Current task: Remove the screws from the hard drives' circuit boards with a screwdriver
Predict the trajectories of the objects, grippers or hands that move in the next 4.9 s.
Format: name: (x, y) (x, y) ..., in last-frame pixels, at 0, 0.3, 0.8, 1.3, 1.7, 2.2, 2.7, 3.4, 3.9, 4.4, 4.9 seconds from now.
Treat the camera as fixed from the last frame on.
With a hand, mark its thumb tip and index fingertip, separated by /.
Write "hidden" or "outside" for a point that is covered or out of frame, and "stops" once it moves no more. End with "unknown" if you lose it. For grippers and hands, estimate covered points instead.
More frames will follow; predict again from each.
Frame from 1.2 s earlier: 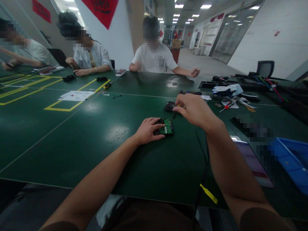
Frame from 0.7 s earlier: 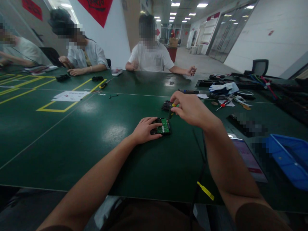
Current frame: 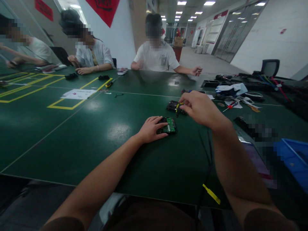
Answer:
right hand: (182, 107)/(180, 105) (180, 107)/(177, 104) (182, 106)/(177, 105) (179, 106)/(179, 104) (178, 109)/(175, 106) (178, 112)/(177, 109) (178, 115)/(174, 113) (178, 116)/(173, 113) (178, 114)/(174, 110) (178, 115)/(173, 111) (177, 113)/(175, 106)

